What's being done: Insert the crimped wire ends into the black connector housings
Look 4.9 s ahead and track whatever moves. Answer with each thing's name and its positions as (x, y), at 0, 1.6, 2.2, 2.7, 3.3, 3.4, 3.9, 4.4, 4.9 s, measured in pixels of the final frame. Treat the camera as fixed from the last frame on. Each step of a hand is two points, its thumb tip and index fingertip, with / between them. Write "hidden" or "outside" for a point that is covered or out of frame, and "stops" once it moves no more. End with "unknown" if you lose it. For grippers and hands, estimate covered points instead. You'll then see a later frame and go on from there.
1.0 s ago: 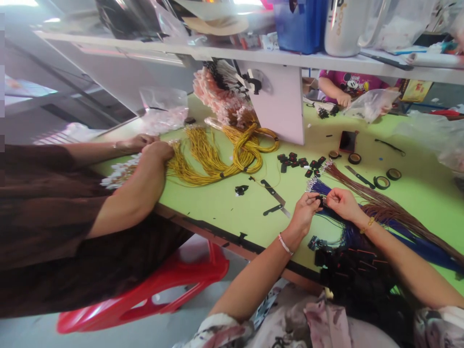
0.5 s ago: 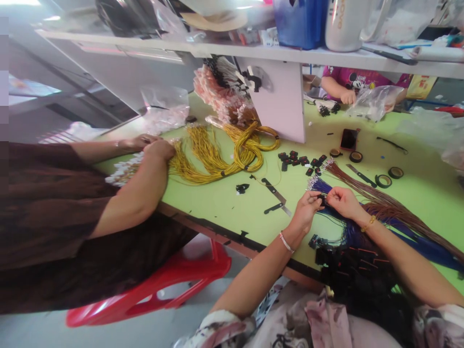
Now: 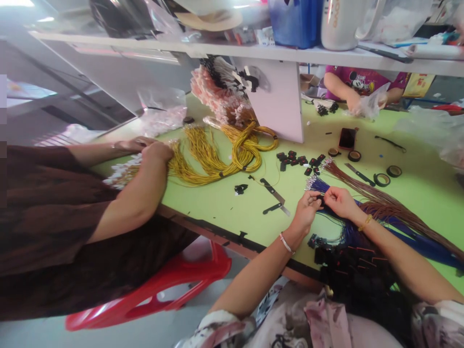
black connector housing: hidden hidden (314, 184) (318, 199) stops
bunch of blue crimped wires: (353, 234) (335, 212) (334, 215) (343, 228) (341, 228) (340, 227) (332, 217) stops
right hand: (326, 199)/(328, 203) (328, 199)/(328, 201) (323, 202)/(324, 205) (327, 204)/(328, 207) (325, 205)/(326, 209) (324, 206)/(326, 210) (331, 185)/(332, 188) (320, 178)/(320, 180) (329, 200)/(331, 205)

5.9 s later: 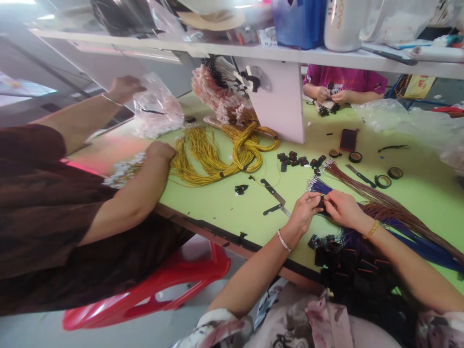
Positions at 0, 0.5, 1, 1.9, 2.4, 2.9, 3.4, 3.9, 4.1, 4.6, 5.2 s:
black connector housing: hidden hidden hidden hidden hidden hidden hidden (311, 173) (303, 167) (315, 203) (319, 205)
bunch of blue crimped wires: (344, 229) (344, 229) (344, 229) (344, 229) (344, 229) (330, 212) (323, 211) (326, 211) (325, 211) (327, 212) (345, 235)
left hand: (323, 198)/(320, 198) (324, 197)/(320, 197) (322, 197)/(320, 196) (322, 197)/(320, 196) (325, 200)/(322, 200) (387, 284)/(391, 272) (315, 175)/(323, 169) (311, 176)/(311, 174) (307, 172)/(302, 168) (315, 205)/(314, 199) (319, 204)/(321, 198)
right hand: (327, 203)/(328, 208) (327, 176)/(327, 179) (328, 185)/(329, 188) (330, 202)/(332, 205) (329, 203)/(331, 208) (326, 216)/(329, 220) (327, 219)/(326, 221) (324, 206)/(327, 210) (325, 206)/(326, 210) (328, 210)/(328, 212) (328, 209)/(328, 212)

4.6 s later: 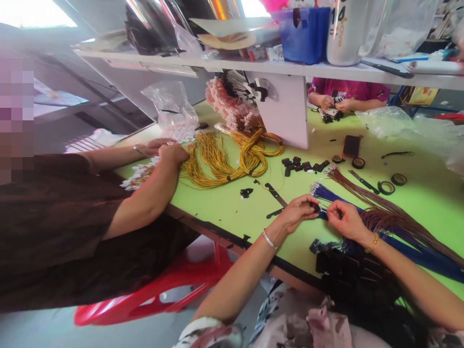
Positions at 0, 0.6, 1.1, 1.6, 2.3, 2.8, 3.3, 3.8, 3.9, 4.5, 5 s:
black connector housing: (317, 208) (321, 210) (322, 211) (323, 211) (322, 212) (329, 210) (327, 210) stops
bunch of blue crimped wires: (329, 217) (347, 240) (348, 242) (348, 242) (338, 221) stops
left hand: (317, 210)/(316, 204) (321, 208)/(323, 202) (322, 210)/(323, 203) (326, 213)/(322, 207) (325, 216)/(324, 208) (332, 213)/(331, 206) (327, 208)/(325, 204) stops
right hand: (330, 215)/(330, 217) (330, 215)/(330, 217) (330, 215)/(330, 219) (329, 215)/(330, 219) (333, 194)/(334, 197) (331, 184)/(333, 186) (336, 211)/(338, 215) (333, 214)/(336, 218) (333, 213)/(335, 218) (339, 181)/(341, 183) (337, 175)/(337, 177)

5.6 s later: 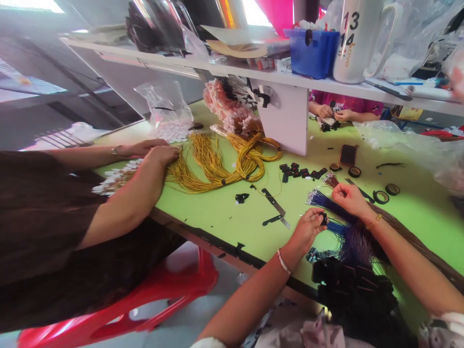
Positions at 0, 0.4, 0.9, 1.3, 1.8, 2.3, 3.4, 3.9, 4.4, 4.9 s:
black connector housing: hidden hidden hidden hidden hidden hidden (306, 200) (315, 214) (319, 216) (317, 218)
bunch of blue crimped wires: (337, 229) (337, 229) (337, 229) (337, 229) (337, 229) (337, 229) (325, 224) (339, 242) (341, 246) (341, 246)
left hand: (326, 217)/(323, 213) (325, 217)/(323, 213) (328, 219)/(324, 216) (329, 221)/(326, 217) (382, 293)/(387, 277) (321, 180)/(326, 174) (307, 202)/(307, 195) (315, 212)/(315, 206) (320, 217)/(317, 210) (321, 217)/(314, 214)
right hand: (334, 196)/(335, 198) (334, 219)/(335, 221) (331, 221)/(334, 224) (332, 223)/(335, 227) (328, 223)/(329, 222) (325, 224)/(325, 222) (330, 219)/(331, 222) (326, 219)/(327, 223) (326, 222)/(328, 226) (324, 222)/(326, 227)

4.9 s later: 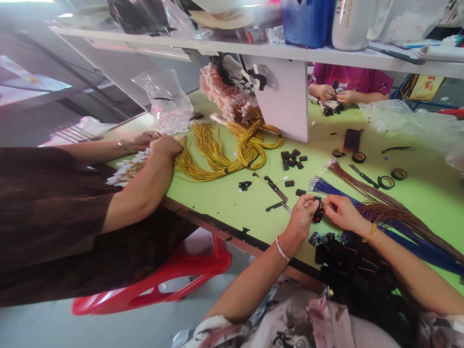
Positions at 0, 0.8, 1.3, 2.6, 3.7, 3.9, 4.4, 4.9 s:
bunch of blue crimped wires: (342, 230) (338, 214) stops
left hand: (322, 202)/(316, 199) (329, 203)/(326, 201) (324, 203)/(323, 199) (327, 204)/(323, 203) stops
right hand: (326, 207)/(328, 212) (339, 182)/(339, 185) (325, 181)/(326, 184) (329, 208)/(331, 212) (332, 188)/(333, 190) (332, 198)/(334, 202) (333, 203)/(334, 206) (329, 204)/(330, 208)

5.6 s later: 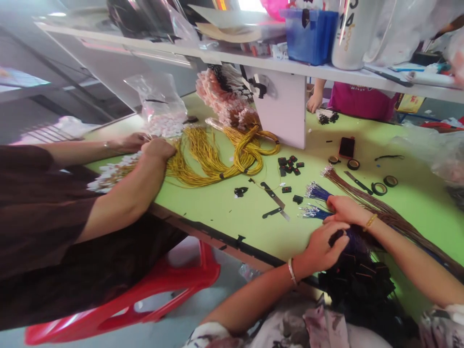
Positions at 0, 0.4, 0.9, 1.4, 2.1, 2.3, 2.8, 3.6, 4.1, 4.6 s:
black connector housing: (298, 199) (298, 199) (298, 199) (298, 199) (317, 200) (308, 194) (322, 204) (325, 207) (320, 205) (326, 208)
bunch of blue crimped wires: (324, 215) (324, 203) (327, 198) (328, 204) (330, 206) (329, 206) (343, 231) (345, 237) (339, 214) (339, 214)
left hand: (345, 237)/(349, 228) (399, 294)/(390, 276) (405, 330)/(402, 291) (307, 205)/(303, 203) (318, 195)/(317, 193) (310, 190)/(309, 188) (322, 201)/(324, 197) (326, 205)/(324, 204) (324, 208)/(325, 203) (329, 206)/(327, 203)
right hand: (327, 217)/(331, 210) (328, 209)/(331, 208) (332, 204)/(334, 204) (333, 206)/(337, 208) (332, 204)/(333, 209) (333, 203)/(336, 209) (331, 209)/(332, 212) (329, 212)/(329, 216) (335, 188)/(337, 191) (326, 181)/(327, 184)

